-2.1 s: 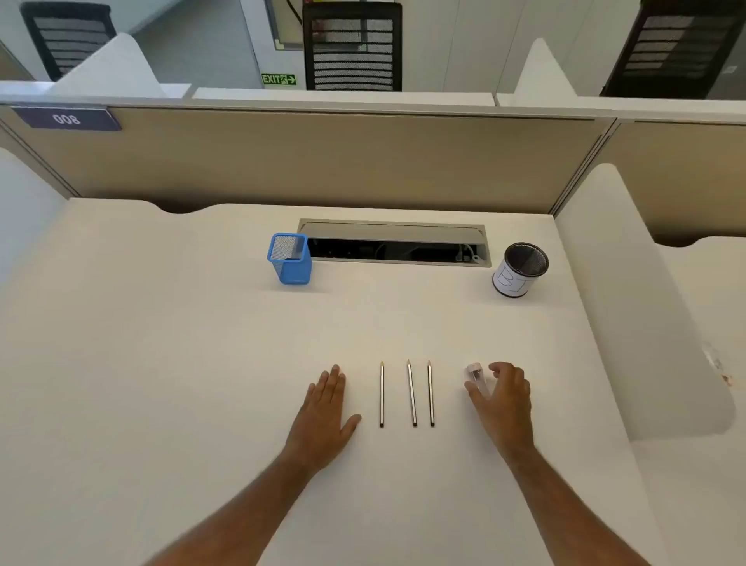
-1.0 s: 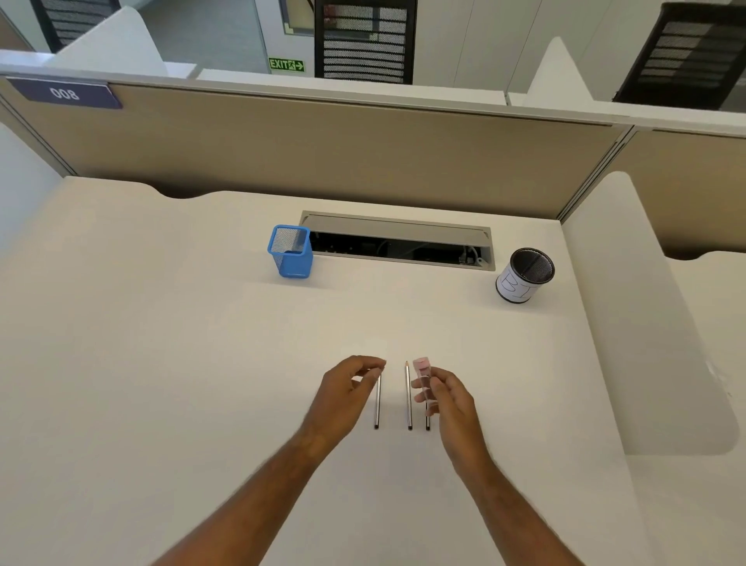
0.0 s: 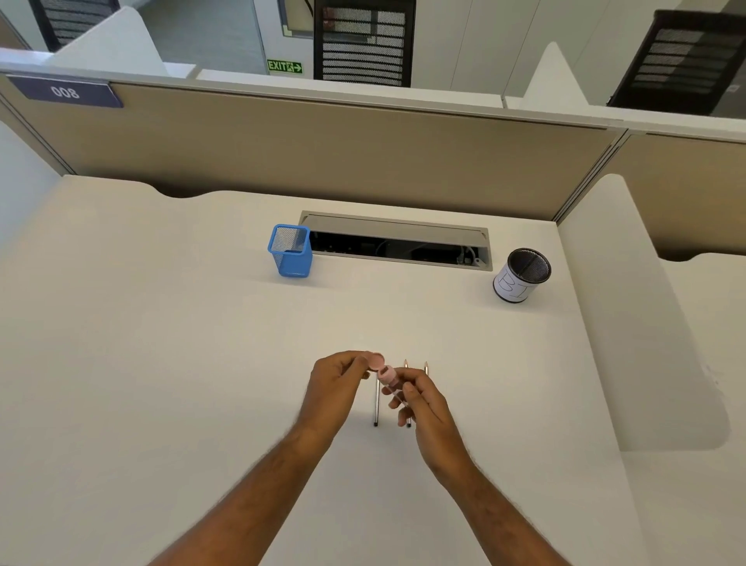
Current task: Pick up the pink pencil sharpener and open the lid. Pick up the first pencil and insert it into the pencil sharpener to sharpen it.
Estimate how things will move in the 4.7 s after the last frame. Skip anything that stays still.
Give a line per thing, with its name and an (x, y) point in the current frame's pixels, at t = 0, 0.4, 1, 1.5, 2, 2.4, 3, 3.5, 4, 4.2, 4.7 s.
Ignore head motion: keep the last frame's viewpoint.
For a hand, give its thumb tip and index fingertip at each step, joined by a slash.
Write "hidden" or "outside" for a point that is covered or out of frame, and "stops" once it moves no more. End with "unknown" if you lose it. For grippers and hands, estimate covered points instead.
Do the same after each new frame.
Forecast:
pink pencil sharpener: (388, 377) (393, 374) (363, 355) (350, 370) (357, 365) (358, 355) (360, 355) (364, 354) (363, 358) (363, 362) (361, 356)
silver and black pencil: (427, 370) (427, 370) (427, 370) (422, 386) (428, 380) (420, 354) (415, 354) (426, 350) (438, 356) (443, 360) (436, 351)
left hand: (366, 359)/(382, 358) (387, 369)/(401, 364) (371, 365)/(371, 350) (354, 374)/(360, 351) (353, 370)/(354, 355) (353, 359)/(354, 346) (352, 364)/(351, 345) (357, 359)/(356, 341) (357, 363)/(356, 346) (356, 368)/(356, 350) (353, 362)/(353, 344)
right hand: (409, 385)/(389, 377) (403, 381)/(388, 382) (415, 391)/(429, 414) (422, 404)/(439, 416) (441, 396)/(445, 401) (449, 373)/(446, 375) (445, 372)/(438, 369) (448, 372)/(440, 362) (453, 364)/(443, 367) (450, 356)/(448, 386) (445, 374)/(446, 352)

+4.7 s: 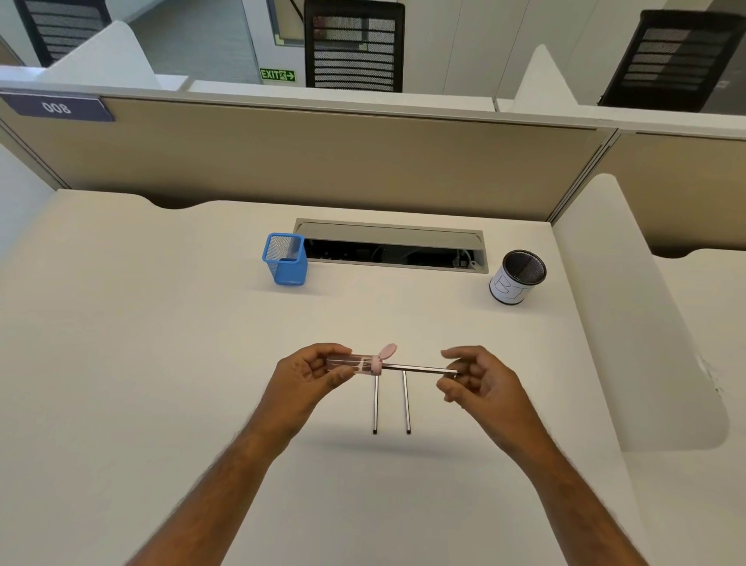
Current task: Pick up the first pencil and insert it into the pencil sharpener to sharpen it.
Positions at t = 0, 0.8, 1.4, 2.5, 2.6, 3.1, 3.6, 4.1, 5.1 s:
silver and black pencil: (415, 369) (416, 383) (418, 379) (420, 378) (421, 380) (423, 373) (417, 384) (420, 374) (420, 376)
right hand: (441, 380)/(442, 358) (446, 374)/(438, 396) (447, 381)/(439, 388) (448, 370)/(444, 398) (447, 370)/(445, 402) (446, 384)/(442, 375) (443, 375)/(437, 405) (442, 385)/(440, 378) (448, 382)/(440, 383)

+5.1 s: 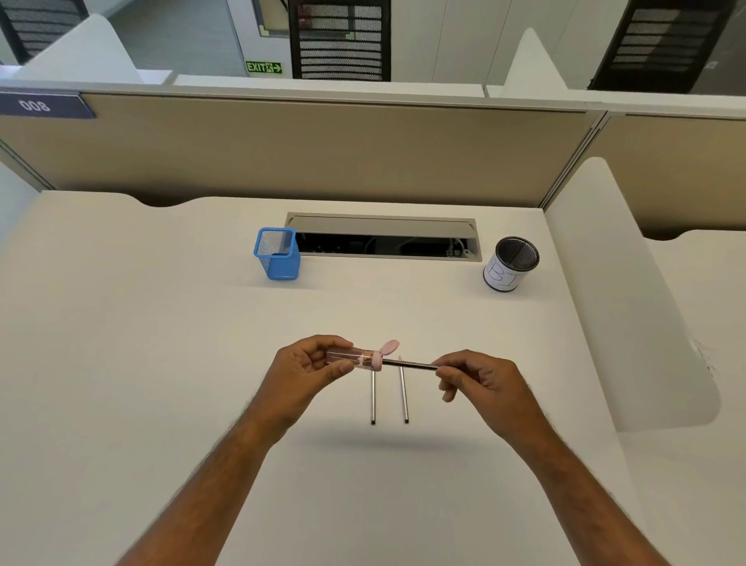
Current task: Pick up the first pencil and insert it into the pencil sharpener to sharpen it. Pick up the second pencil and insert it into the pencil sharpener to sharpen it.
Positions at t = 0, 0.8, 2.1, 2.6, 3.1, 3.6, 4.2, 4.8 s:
pink pencil sharpener: (357, 358) (356, 357) (349, 356) (332, 349) (330, 358) (334, 363) (336, 370) (335, 373)
silver and black pencil: (415, 365) (417, 365) (428, 369) (445, 365) (441, 388) (434, 386) stops
left hand: (349, 364)/(349, 345) (348, 364)/(348, 344) (338, 365)/(340, 345) (325, 360)/(322, 343) (325, 373)/(319, 360) (330, 377)/(322, 365) stops
right hand: (443, 370)/(435, 371) (444, 370)/(437, 370) (452, 357)/(457, 395) (463, 380)/(457, 397) (442, 407)/(450, 417) (429, 401)/(445, 407) (402, 405)/(418, 407) (436, 398)/(435, 398)

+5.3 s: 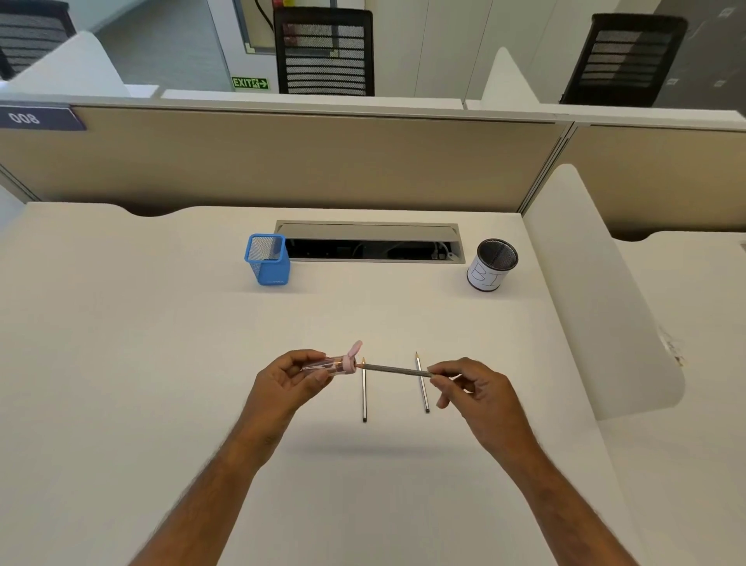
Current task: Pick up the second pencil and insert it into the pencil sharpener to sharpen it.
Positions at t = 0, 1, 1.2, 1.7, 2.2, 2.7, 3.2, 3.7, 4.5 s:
pink pencil sharpener: (332, 366) (330, 369) (333, 366) (338, 369) (337, 363) (337, 369) (345, 366) (344, 369) (349, 373)
left hand: (332, 371)/(323, 357) (331, 373)/(324, 359) (330, 371)/(325, 355) (327, 376)/(329, 358) (329, 370)/(329, 353) (327, 375)/(329, 357) (335, 373)/(336, 356) (333, 377)/(336, 358) (337, 381)/(340, 362)
right hand: (437, 381)/(431, 376) (420, 370)/(414, 352) (425, 366)/(418, 360) (428, 364)/(435, 394) (428, 373)/(421, 362) (428, 366)/(423, 392) (432, 377)/(424, 368) (432, 367)/(424, 391) (435, 369)/(432, 392)

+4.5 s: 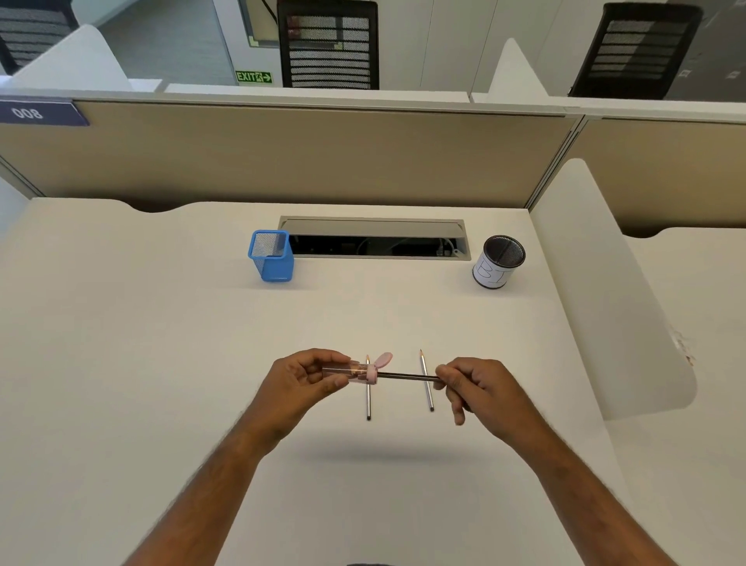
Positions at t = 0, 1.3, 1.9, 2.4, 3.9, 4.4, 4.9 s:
silver and black pencil: (410, 377) (408, 372) (414, 380) (411, 372) (409, 379) (405, 368) (409, 394)
right hand: (441, 369)/(438, 392) (436, 368)/(428, 361) (439, 369)/(438, 394) (434, 382)/(433, 366) (440, 373)/(436, 396) (433, 377)/(429, 372) (436, 390)/(434, 414)

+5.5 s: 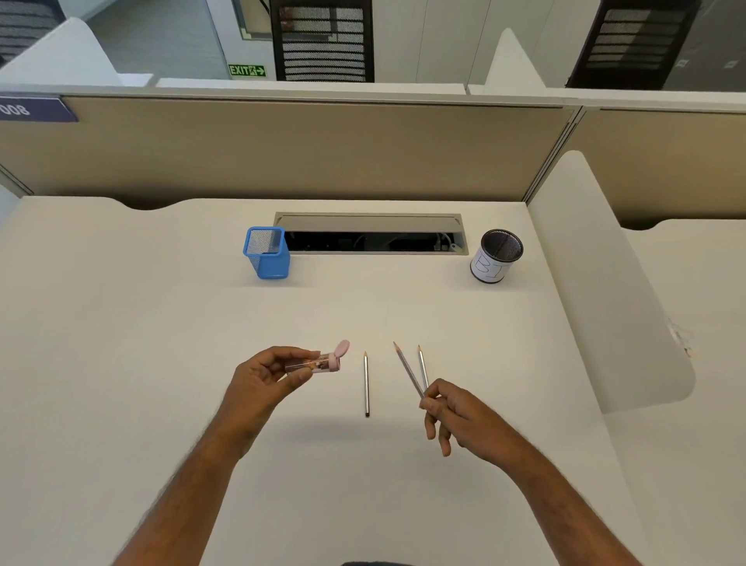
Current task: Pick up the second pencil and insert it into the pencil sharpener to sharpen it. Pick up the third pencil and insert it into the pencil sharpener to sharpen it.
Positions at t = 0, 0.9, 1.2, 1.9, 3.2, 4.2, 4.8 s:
pink pencil sharpener: (316, 364) (320, 378) (319, 378) (321, 381) (338, 379) (340, 374) (337, 380)
silver and black pencil: (413, 377) (397, 380) stops
silver and black pencil: (366, 384) (366, 384) (366, 384) (364, 382) (399, 393) (400, 384) (395, 392)
left hand: (308, 373)/(308, 356) (313, 386)/(314, 372) (312, 385)/(314, 370) (314, 389)/(316, 374) (329, 382)/(331, 367) (330, 375)/(327, 363) (330, 384)/(325, 371)
right hand: (427, 400)/(431, 412) (398, 400)/(411, 406) (394, 398)/(409, 403) (364, 395)/(382, 401) (428, 397)/(426, 394) (438, 386)/(438, 365) (433, 376)/(433, 406)

